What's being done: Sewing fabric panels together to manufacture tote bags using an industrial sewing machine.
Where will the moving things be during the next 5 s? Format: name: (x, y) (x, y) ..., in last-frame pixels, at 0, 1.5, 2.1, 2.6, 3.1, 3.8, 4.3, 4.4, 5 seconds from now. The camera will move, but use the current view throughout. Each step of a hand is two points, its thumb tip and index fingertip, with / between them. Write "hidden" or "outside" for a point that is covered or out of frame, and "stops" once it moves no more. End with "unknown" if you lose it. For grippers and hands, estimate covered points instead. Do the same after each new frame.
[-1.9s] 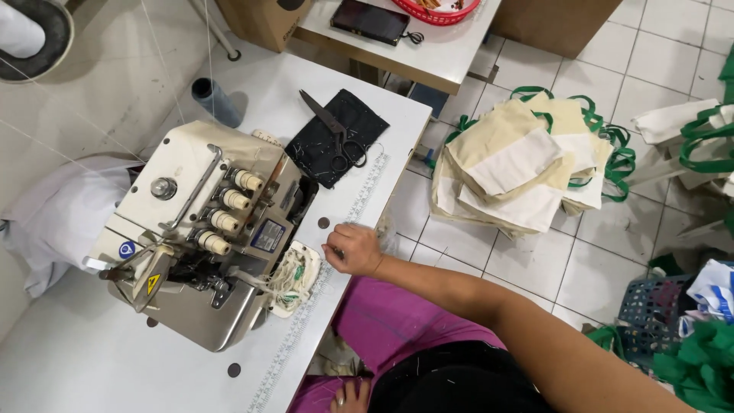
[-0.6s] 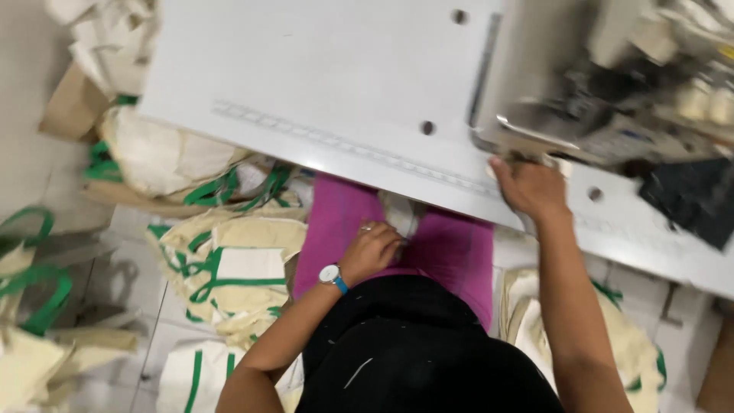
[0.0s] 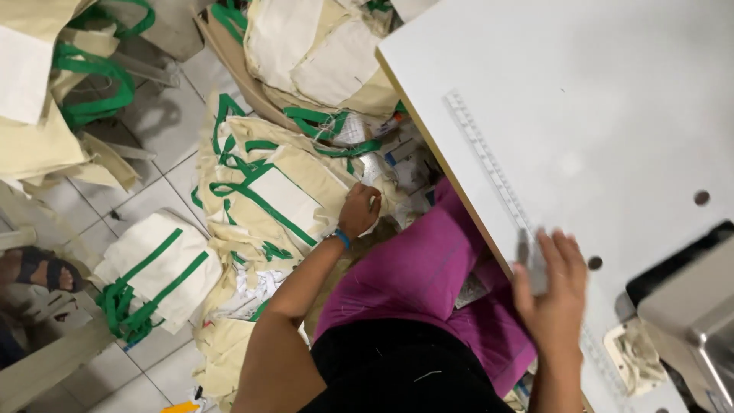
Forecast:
cream and white tote bag with green handles: (327, 60) (319, 24) (364, 188) (389, 246) (460, 319) (598, 313) (619, 318) (620, 318) (629, 316)
left hand: (378, 198)/(379, 194) outside (311, 170)/(292, 147) unknown
right hand: (514, 266)/(542, 234) (449, 182)/(496, 139) (425, 224)/(417, 214) (388, 268)/(382, 260) (464, 274)/(444, 268) (584, 381)/(565, 375) (610, 399)/(589, 398) (615, 401)/(592, 398) (621, 398)/(594, 395)

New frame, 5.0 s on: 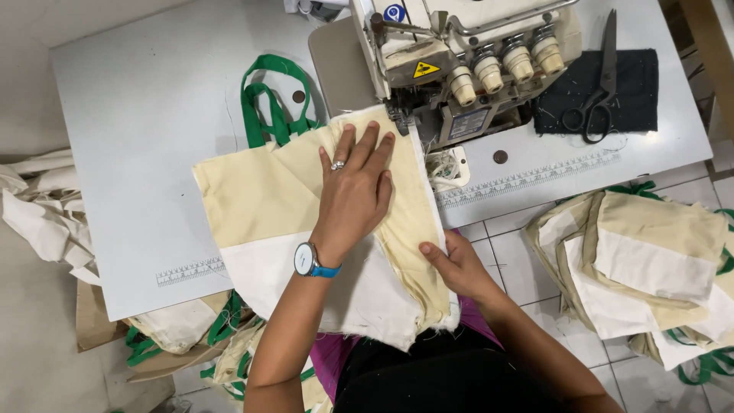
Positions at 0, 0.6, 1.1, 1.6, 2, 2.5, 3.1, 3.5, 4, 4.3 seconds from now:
cream and white tote bag with green handles: (323, 227) (318, 207) (319, 189) (318, 186) (315, 182) (282, 175) (270, 157) (286, 161) (247, 129) (283, 129)
left hand: (386, 175)/(391, 137) (379, 133)/(382, 100) (364, 87)/(364, 62) (409, 215)/(406, 193) (371, 205)/(364, 164) (196, 227)/(167, 214) (179, 197)/(159, 204) (199, 216)/(189, 222) (158, 179)/(140, 179) (374, 199)/(372, 167)
right hand: (420, 236)/(419, 251) (421, 202)/(417, 214) (417, 204)/(408, 195) (433, 221)/(420, 222) (433, 212)/(422, 216) (433, 217)/(402, 188) (402, 234)/(395, 221) (424, 228)/(415, 221) (406, 190)/(405, 189) (417, 173)/(413, 173)

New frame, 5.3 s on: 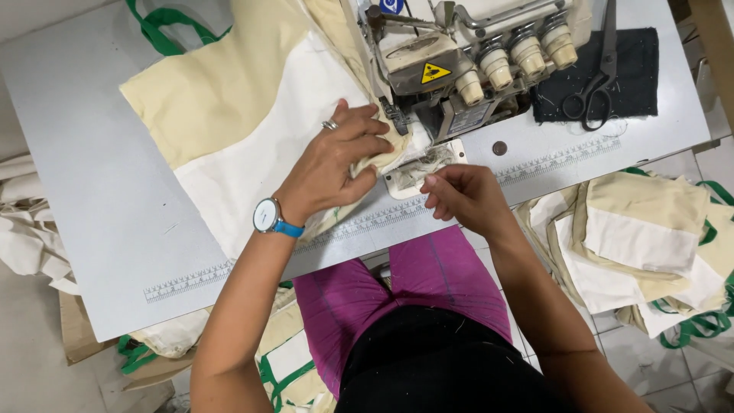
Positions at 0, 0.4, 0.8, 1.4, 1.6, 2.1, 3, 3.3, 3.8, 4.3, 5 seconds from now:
cream and white tote bag with green handles: (270, 120) (258, 106) (243, 138) (243, 151) (242, 149) (253, 205) (335, 250) (340, 249) (336, 241) (338, 214) (324, 182)
left hand: (372, 170)/(391, 152) (358, 131)/(375, 118) (348, 135)/(358, 111) (327, 136)/(321, 138) (310, 117)/(309, 125) (334, 137)/(360, 121) (383, 135)/(389, 128) (384, 146)/(392, 132) (369, 138)/(386, 113) (354, 99)/(369, 76) (330, 44)/(344, 22)
right hand: (427, 179)/(425, 193) (431, 199)/(428, 212) (414, 210)/(409, 210) (323, 200)/(317, 184) (321, 187)/(314, 178) (334, 224)/(317, 228) (435, 214)/(420, 204) (420, 222)/(403, 202) (417, 209)/(398, 206) (419, 188)/(400, 176) (418, 177)/(406, 186)

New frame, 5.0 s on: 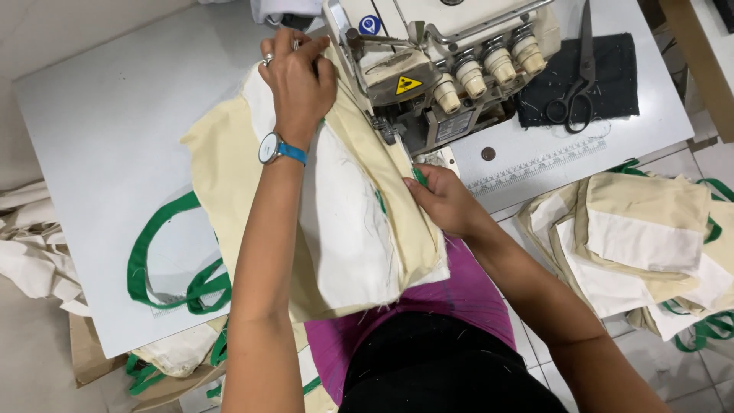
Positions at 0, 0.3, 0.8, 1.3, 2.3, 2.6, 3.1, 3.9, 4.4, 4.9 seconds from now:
cream and white tote bag with green handles: (315, 189) (312, 178) (303, 173) (296, 153) (267, 120) (254, 115) (233, 165) (258, 228) (309, 272) (319, 268)
left hand: (315, 61)/(328, 41) (302, 39)/(305, 15) (419, 229)/(400, 214) (391, 205)/(382, 177) (377, 188)/(383, 171) (371, 163)/(371, 141) (363, 146)/(355, 116) (332, 153)/(343, 144) (370, 171)/(385, 149) (374, 171)/(378, 151)
right hand: (404, 181)/(394, 190) (405, 201)/(398, 194) (417, 217)/(404, 225) (408, 204)/(401, 214) (406, 175)/(398, 191) (409, 195)/(401, 209) (367, 209)/(360, 209) (346, 233)/(329, 232) (411, 242)/(395, 237) (415, 239)/(403, 237)

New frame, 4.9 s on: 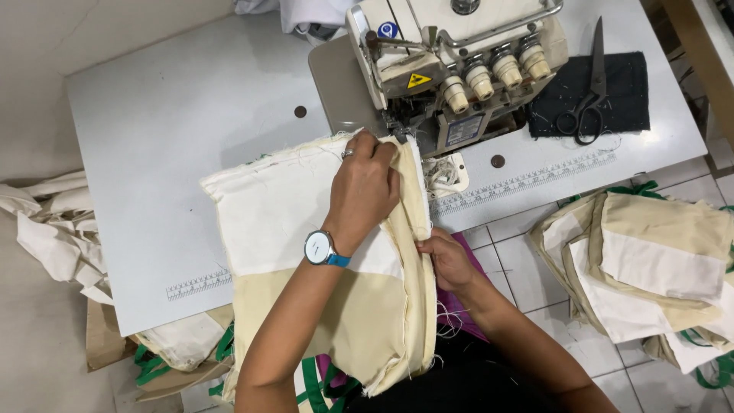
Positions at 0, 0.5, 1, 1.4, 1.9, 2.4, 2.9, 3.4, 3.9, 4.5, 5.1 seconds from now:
cream and white tote bag with green handles: (327, 262) (325, 258) (324, 250) (326, 244) (329, 217) (330, 207) (332, 199) (320, 174) (317, 175) (310, 167) (294, 147)
left hand: (385, 170)/(390, 152) (385, 163)/(387, 148) (384, 177)/(391, 162) (383, 164)/(389, 148) (372, 131)/(376, 112) (385, 158)/(389, 152) (393, 186)/(396, 170) (376, 154)/(383, 135) (280, 249)/(268, 242) (425, 215)/(414, 182) (400, 173)/(399, 153)
right hand: (422, 242)/(410, 239) (426, 237)/(412, 232) (418, 222)/(405, 217) (418, 204)/(405, 195) (410, 187)/(407, 185) (412, 197)/(407, 196) (419, 190)/(414, 196) (407, 187)/(405, 180) (414, 220)/(408, 222) (426, 220)/(418, 223) (416, 190)/(406, 195)

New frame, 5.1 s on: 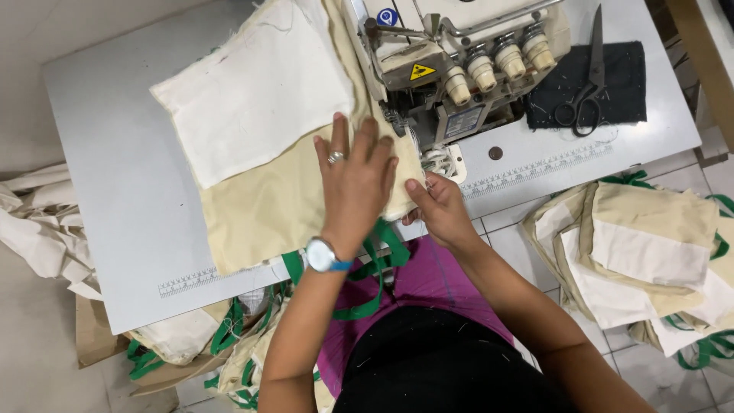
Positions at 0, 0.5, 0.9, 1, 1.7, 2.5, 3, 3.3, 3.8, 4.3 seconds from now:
cream and white tote bag with green handles: (287, 140) (279, 129) (265, 110) (265, 106) (247, 113) (222, 146) (215, 153) (169, 237) (149, 293) (243, 243)
black scissors: (591, 86) (591, 86) (591, 86) (591, 86) (592, 86) (384, 215) (628, 111) (582, 87) (587, 96) (587, 96)
left hand: (396, 166)/(396, 146) (406, 164)/(399, 151) (399, 147)/(376, 130) (397, 142)/(371, 122) (354, 94)/(348, 70) (301, 149)/(303, 115) (272, 195)/(279, 191) (179, 321)/(177, 302) (95, 409)/(73, 405) (337, 136)/(342, 125)
right hand: (412, 184)/(402, 189) (409, 179)/(403, 189) (463, 178)/(456, 175) (512, 156)/(507, 149) (574, 105)/(583, 123) (422, 223)/(407, 245) (588, 149)/(594, 163) (561, 106)/(578, 117) (246, 306)/(235, 298) (359, 258)/(352, 260)

